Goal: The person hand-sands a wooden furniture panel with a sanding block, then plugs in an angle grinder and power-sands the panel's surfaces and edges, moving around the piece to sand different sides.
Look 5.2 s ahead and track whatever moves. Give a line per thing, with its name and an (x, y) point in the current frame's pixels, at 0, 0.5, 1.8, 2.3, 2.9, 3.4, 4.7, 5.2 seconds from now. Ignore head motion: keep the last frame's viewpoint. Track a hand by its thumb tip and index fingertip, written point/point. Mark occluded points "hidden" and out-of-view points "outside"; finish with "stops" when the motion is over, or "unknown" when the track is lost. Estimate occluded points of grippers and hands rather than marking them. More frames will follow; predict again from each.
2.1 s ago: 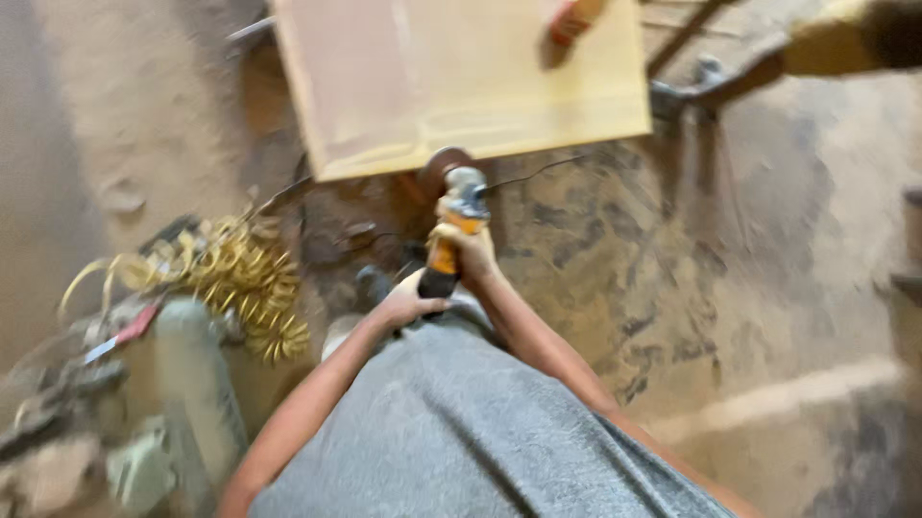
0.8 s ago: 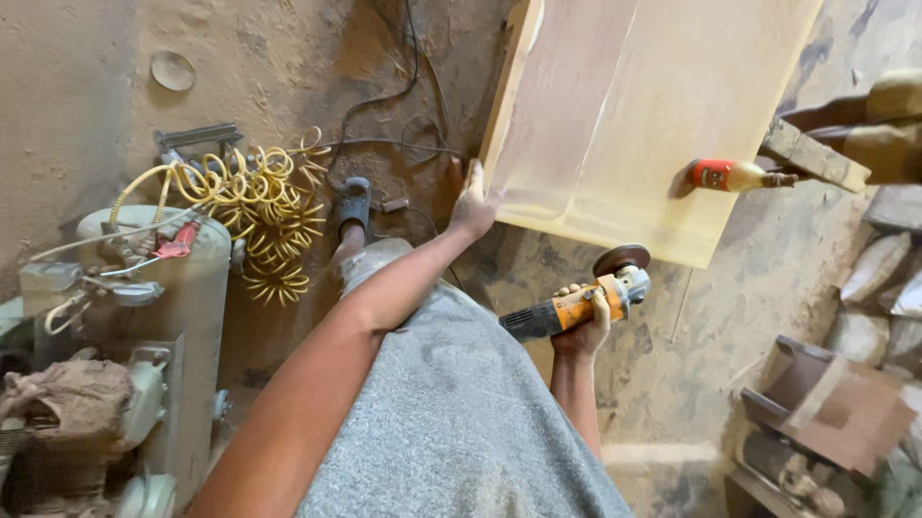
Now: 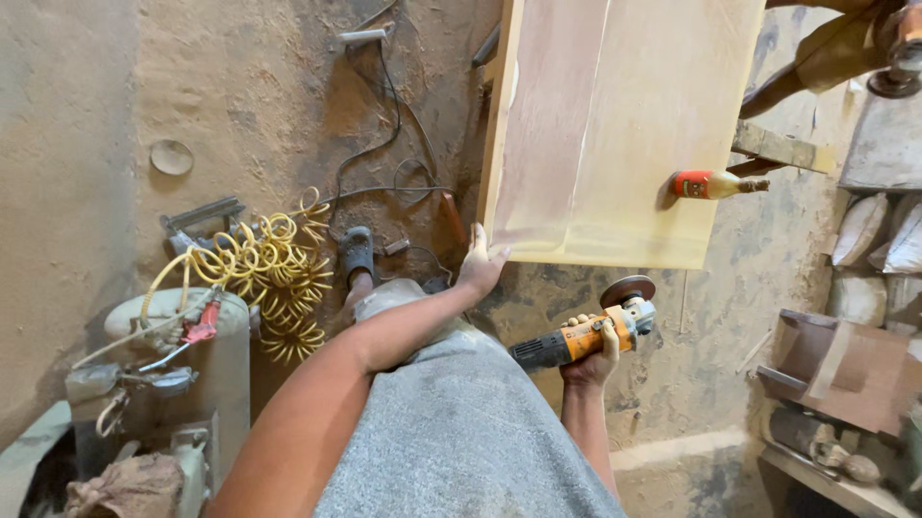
orange and black angle grinder: (591, 334) (573, 361) (578, 422) (584, 436) (594, 470) (666, 449) (735, 299) (731, 302)
large wooden furniture panel: (617, 118) (584, 148) (677, 163) stops
left hand: (506, 249)/(474, 225) (493, 250)/(468, 234) (503, 307)/(484, 290) (537, 323)/(524, 307) (593, 398)/(576, 393) (646, 441)/(625, 429) (723, 324)/(713, 306) (725, 329)/(715, 311)
right hand: (606, 325)/(592, 316) (587, 355)/(576, 346) (594, 425)/(584, 414) (598, 440)/(590, 428) (608, 478)/(601, 466) (682, 457)/(673, 444) (735, 293)/(727, 289) (726, 296)/(719, 292)

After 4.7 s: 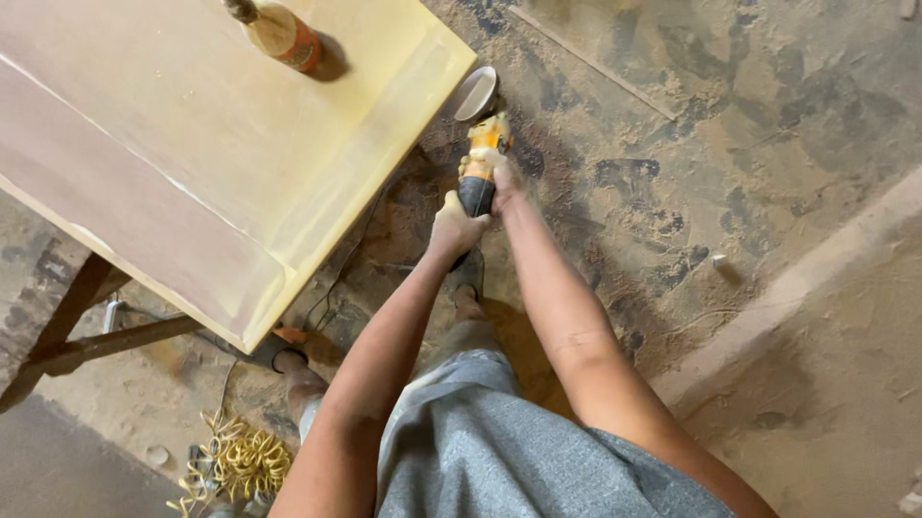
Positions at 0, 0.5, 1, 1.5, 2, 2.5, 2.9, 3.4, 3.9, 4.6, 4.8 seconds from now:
orange and black angle grinder: (483, 155) (469, 178) (384, 282) (285, 402) (399, 349) (496, 326) (488, 298) (472, 297) (414, 352) (251, 411) (209, 426)
left hand: (488, 217)/(460, 205) (475, 238)/(448, 225) (392, 342)/(369, 329) (300, 460)/(278, 448) (280, 360)/(290, 355) (253, 284)/(256, 275) (259, 307)/(268, 312) (327, 371)/(334, 367) (335, 414)/(340, 405) (266, 446)/(286, 427) (229, 452)/(249, 437)
right hand: (472, 150)/(466, 153) (465, 171)/(458, 172) (385, 273)/(381, 270) (288, 392)/(287, 393) (389, 338)/(391, 338) (505, 306)/(489, 309) (499, 273)/(485, 280) (484, 266)/(462, 276) (405, 331)/(397, 339) (232, 408)/(242, 404) (195, 428)/(204, 428)

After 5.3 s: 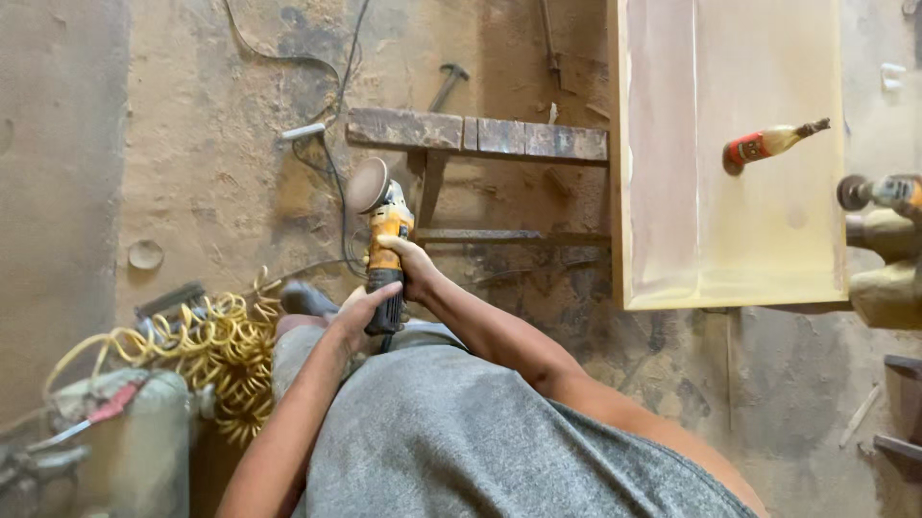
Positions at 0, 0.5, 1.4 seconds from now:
orange and black angle grinder: (386, 248) (306, 131) (203, 22)
left hand: (397, 284)/(399, 289) (309, 159)/(316, 167) (223, 40)/(221, 53)
right hand: (382, 238)/(372, 249) (309, 128)/(301, 140) outside

